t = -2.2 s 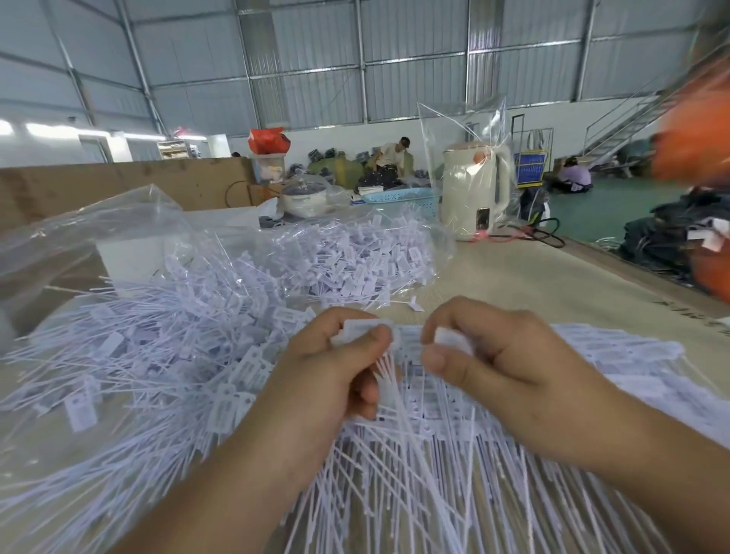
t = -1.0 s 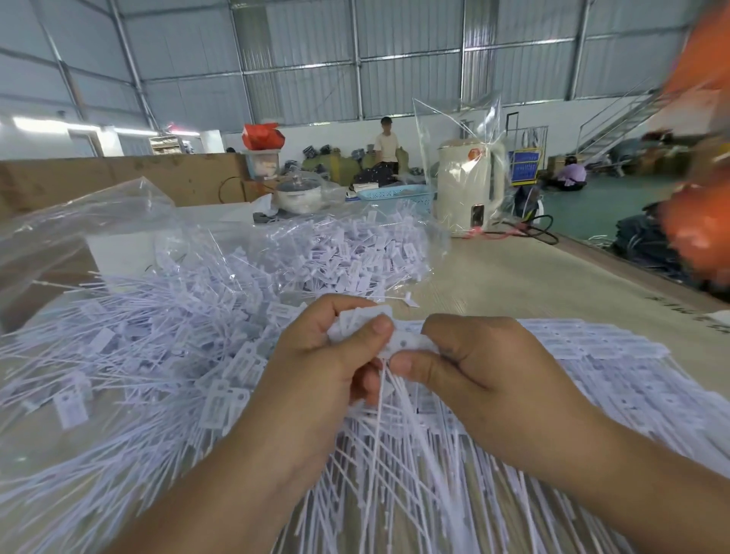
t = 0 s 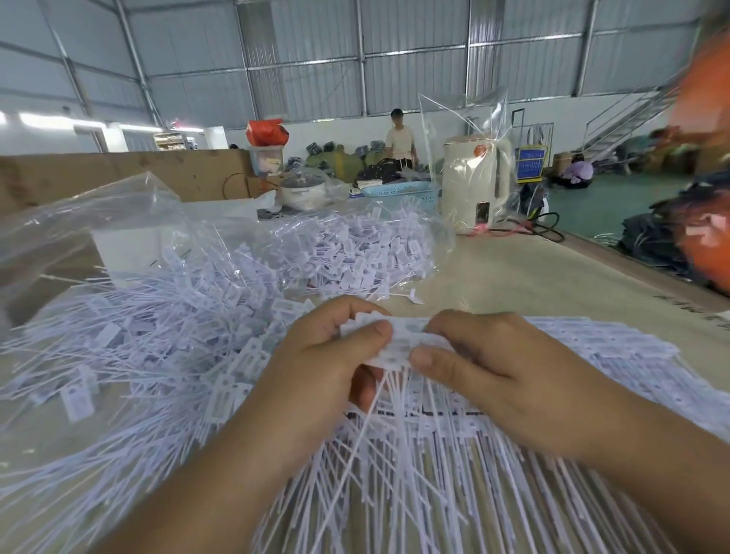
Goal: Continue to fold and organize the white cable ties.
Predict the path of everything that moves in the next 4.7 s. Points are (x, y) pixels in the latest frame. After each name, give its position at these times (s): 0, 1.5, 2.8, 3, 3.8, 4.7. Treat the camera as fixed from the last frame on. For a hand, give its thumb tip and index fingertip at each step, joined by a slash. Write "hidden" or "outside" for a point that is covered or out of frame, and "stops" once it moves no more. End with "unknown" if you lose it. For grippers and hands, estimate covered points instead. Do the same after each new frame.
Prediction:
bunch of white cable ties: (397, 348) (385, 344) (404, 357) (410, 357) (390, 344) (410, 342)
left hand: (392, 323)/(399, 328) (386, 328)/(383, 321) (416, 325)/(412, 323) (426, 341)/(419, 334) (417, 341)/(388, 316) (438, 338)/(409, 320)
right hand: (414, 355)/(423, 368) (412, 354)/(441, 381) (397, 379)/(389, 301) (401, 379)/(389, 297) (408, 367)/(461, 390) (402, 383)/(392, 297)

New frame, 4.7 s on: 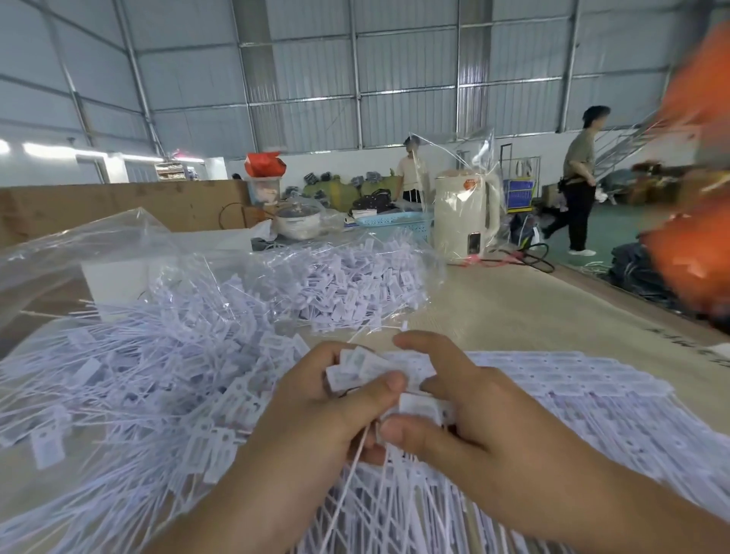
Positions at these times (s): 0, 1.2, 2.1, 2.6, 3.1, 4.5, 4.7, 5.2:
bunch of white cable ties: (397, 386) (372, 383) (397, 391) (399, 395) (350, 418) (331, 458) (335, 450) hidden
strip of white cable ties: hidden hidden hidden hidden (520, 397) (520, 397) (520, 397) (499, 392)
left hand: (425, 382)/(397, 361) (384, 381)/(363, 355) (429, 401)/(400, 375) (428, 405)/(402, 370) (376, 392)/(338, 322) (337, 413)/(359, 400) (382, 456)/(367, 400) (371, 432)/(372, 389)
right hand: (388, 433)/(379, 338) (397, 403)/(427, 433) (413, 378)/(418, 351) (408, 375)/(408, 343) (349, 498)/(344, 403) (392, 431)/(403, 390) (373, 436)/(381, 363) (414, 407)/(413, 358)

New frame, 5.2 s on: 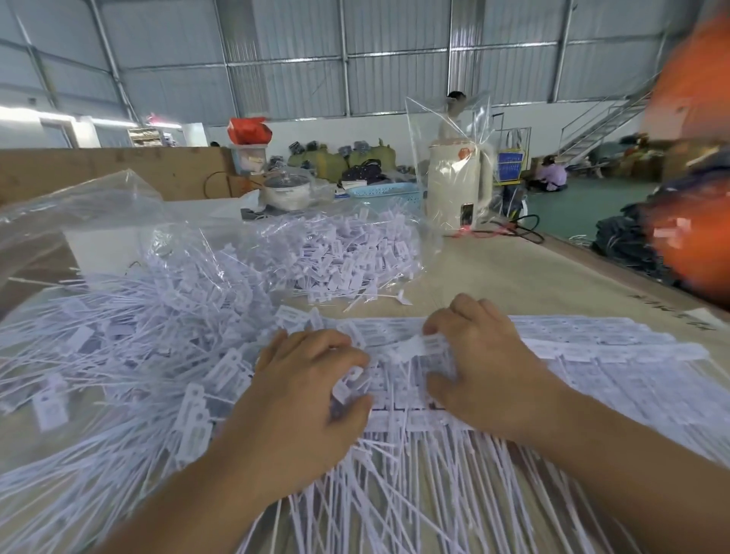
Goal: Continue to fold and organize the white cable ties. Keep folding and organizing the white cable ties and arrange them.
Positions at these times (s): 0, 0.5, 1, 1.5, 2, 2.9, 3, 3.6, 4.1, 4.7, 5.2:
strip of white cable ties: (502, 350) (465, 307) (477, 270) (477, 263) (418, 331) (394, 332) (385, 344) (401, 388) (418, 338) (428, 328) (407, 375)
left hand: (378, 390)/(376, 351) (391, 384)/(383, 352) (400, 382)/(392, 371) (380, 391)/(387, 389) (409, 421)/(420, 373) (369, 338)/(352, 320) (358, 324)/(345, 302) (393, 361)/(399, 396) (387, 296)/(387, 346) (403, 341)/(387, 328) (427, 352)/(410, 350)
right hand: (416, 368)/(415, 323) (437, 311)/(454, 307) (465, 275)/(483, 275) (472, 272)/(505, 289) (420, 336)/(457, 350) (420, 344)/(427, 347) (410, 356)/(406, 349) (416, 399)/(405, 407) (394, 337)/(407, 357) (410, 331)/(408, 345) (391, 404)/(387, 346)

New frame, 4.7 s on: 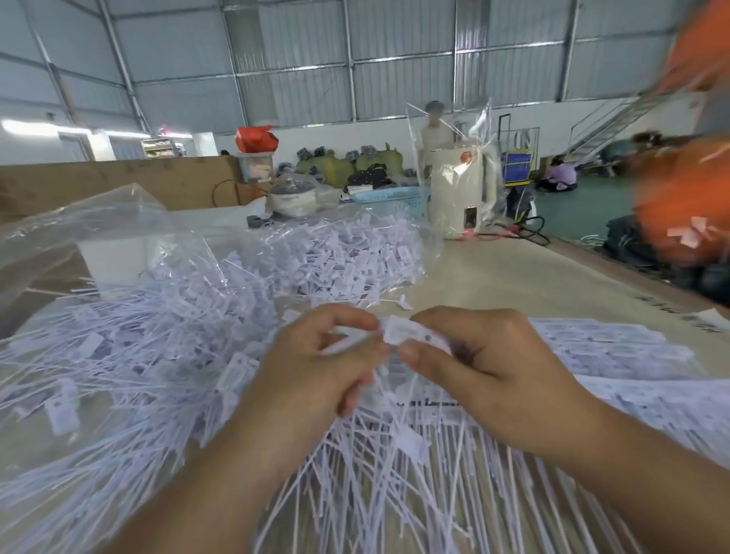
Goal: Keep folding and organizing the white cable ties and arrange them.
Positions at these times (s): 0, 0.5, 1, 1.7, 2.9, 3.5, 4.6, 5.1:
strip of white cable ties: (411, 337) (397, 378) (414, 383) (461, 293) (404, 375) (393, 362) (397, 391) (398, 383)
left hand: (395, 347)/(381, 335) (419, 358)/(403, 356) (399, 356)/(407, 365) (364, 327)/(386, 334) (391, 352)/(394, 375) (384, 325)/(390, 350) (393, 344)/(404, 370) (398, 367)/(396, 368)
right hand: (401, 338)/(401, 352) (382, 410)/(380, 352) (395, 399)/(406, 405) (450, 296)/(495, 323) (396, 398)/(381, 336) (381, 371)/(444, 387) (374, 430)/(353, 322) (378, 407)/(374, 343)

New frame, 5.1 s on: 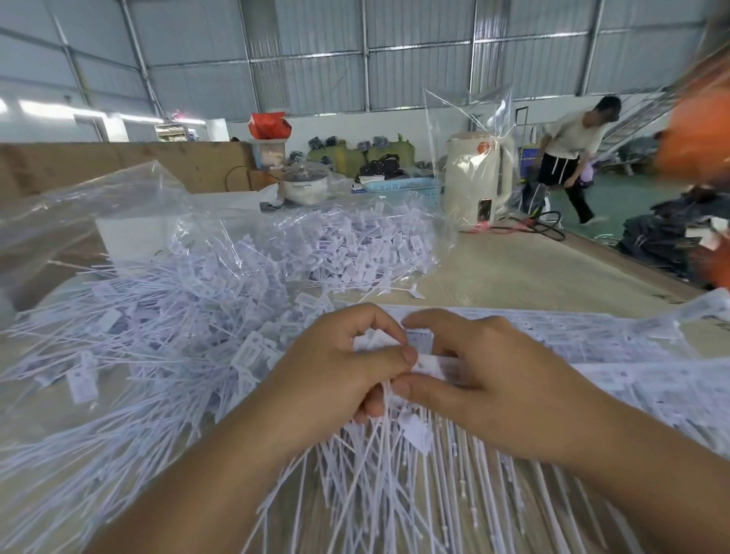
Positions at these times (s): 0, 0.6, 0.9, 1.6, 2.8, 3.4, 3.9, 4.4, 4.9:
strip of white cable ties: (413, 363) (408, 354) (380, 325) (421, 358) (407, 348) (391, 331) (395, 328) (379, 323) (392, 356)
left hand: (413, 348)/(411, 349) (418, 333)/(413, 344) (380, 304)/(388, 319) (417, 347)/(426, 339) (412, 328)/(414, 330) (383, 321)/(379, 310) (391, 315)/(387, 306) (387, 313)/(382, 308) (408, 352)/(393, 333)
right hand: (393, 385)/(388, 324) (400, 372)/(460, 381) (456, 286)/(517, 324) (396, 373)/(391, 337) (401, 367)/(391, 282) (413, 353)/(430, 350) (412, 331)/(452, 351) (418, 335)/(416, 288) (402, 386)/(393, 341)

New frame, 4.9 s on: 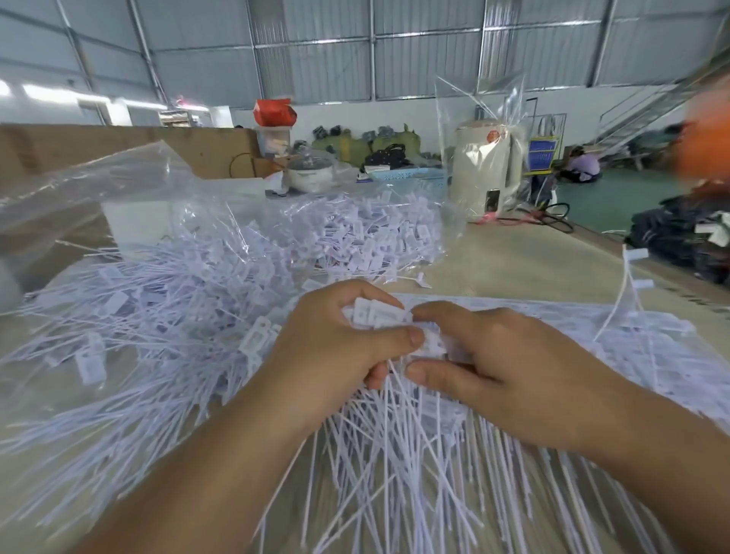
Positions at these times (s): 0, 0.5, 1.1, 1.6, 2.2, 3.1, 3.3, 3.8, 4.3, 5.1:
strip of white cable ties: (401, 340) (393, 334) (386, 310) (390, 307) (416, 329) (390, 316) (390, 309) (397, 322) (394, 324) (359, 318)
left hand: (418, 337)/(403, 318) (413, 325)/(387, 298) (401, 305)/(382, 288) (412, 307)/(400, 289) (431, 313)/(425, 302) (407, 308)/(386, 278) (405, 301)/(388, 271) (424, 320)/(401, 287) (418, 339)/(406, 293) (368, 294)/(358, 280)
right hand: (414, 369)/(403, 326) (429, 348)/(436, 345) (423, 316)/(470, 347) (441, 298)/(447, 308) (415, 354)/(408, 322) (408, 342)/(454, 367) (419, 318)/(457, 349) (403, 363)/(398, 276) (401, 361)/(398, 274) (486, 248)/(505, 304)

